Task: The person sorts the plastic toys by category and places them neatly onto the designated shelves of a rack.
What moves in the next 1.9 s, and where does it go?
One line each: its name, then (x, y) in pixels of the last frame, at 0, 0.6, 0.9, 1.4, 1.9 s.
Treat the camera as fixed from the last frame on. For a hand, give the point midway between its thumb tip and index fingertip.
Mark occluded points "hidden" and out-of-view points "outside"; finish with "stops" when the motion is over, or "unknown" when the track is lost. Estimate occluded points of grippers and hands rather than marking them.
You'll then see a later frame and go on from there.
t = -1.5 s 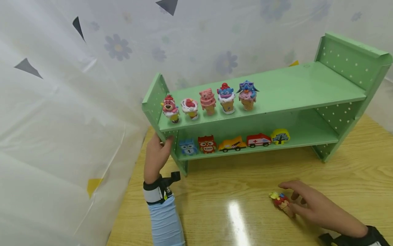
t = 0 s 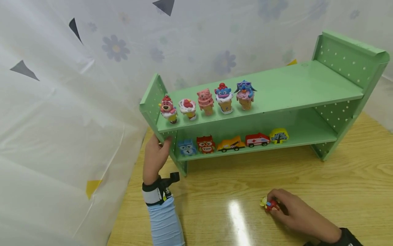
yellow and red alien ice cream toy: (270, 204) (278, 193) (290, 166) (299, 124) hidden
right hand: (270, 207) (277, 196) (290, 171) (302, 131) unknown

